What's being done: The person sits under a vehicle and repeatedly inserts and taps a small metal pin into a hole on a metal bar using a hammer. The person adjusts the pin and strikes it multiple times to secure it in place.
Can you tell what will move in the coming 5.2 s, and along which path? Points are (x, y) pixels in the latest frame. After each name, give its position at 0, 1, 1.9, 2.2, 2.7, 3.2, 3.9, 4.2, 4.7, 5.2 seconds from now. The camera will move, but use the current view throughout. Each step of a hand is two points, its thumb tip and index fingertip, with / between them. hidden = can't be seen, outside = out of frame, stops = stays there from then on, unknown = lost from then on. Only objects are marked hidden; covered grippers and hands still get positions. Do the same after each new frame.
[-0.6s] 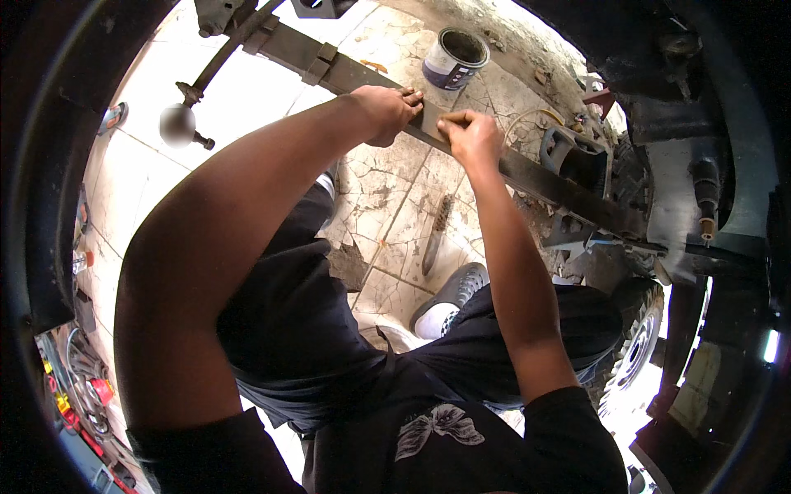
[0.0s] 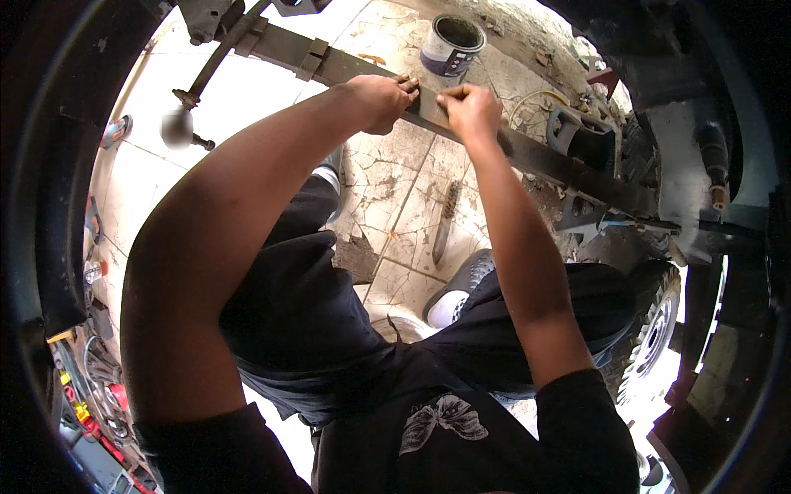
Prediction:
wire brush with wooden handle: (445, 222) (448, 214) (512, 176) (518, 170) (481, 141) (473, 136) (456, 116) (440, 109) (447, 93) (450, 88)
small folded brown sandpaper: (413, 91) (388, 237) (411, 114) (382, 57) hidden hidden hidden hidden hidden hidden
left hand: (376, 109)/(414, 90) (382, 227)/(380, 215) (408, 117)/(416, 112) (390, 65)/(388, 61) (394, 68)/(378, 67) stops
right hand: (435, 98)/(444, 98) (423, 221)/(439, 214) (486, 206)/(502, 188) (495, 205)/(522, 173) (462, 191)/(485, 143) (455, 184)/(478, 136) (436, 164)/(458, 118) (423, 158)/(448, 110) (426, 145)/(455, 99) (431, 130)/(456, 86)

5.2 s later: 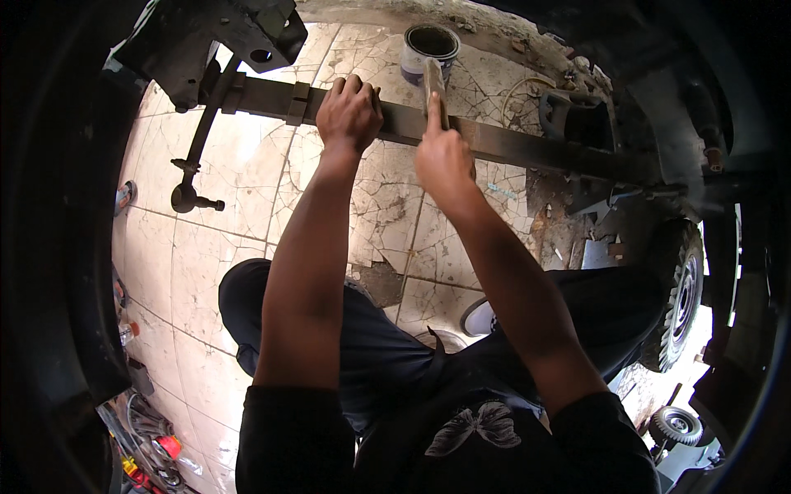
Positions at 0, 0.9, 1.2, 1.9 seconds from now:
wire brush with wooden handle: (436, 104) (439, 116) (446, 151) (450, 212)
right hand: (428, 147)/(442, 98) (427, 159)/(440, 111) (437, 203)/(447, 153) (450, 250)/(463, 211)

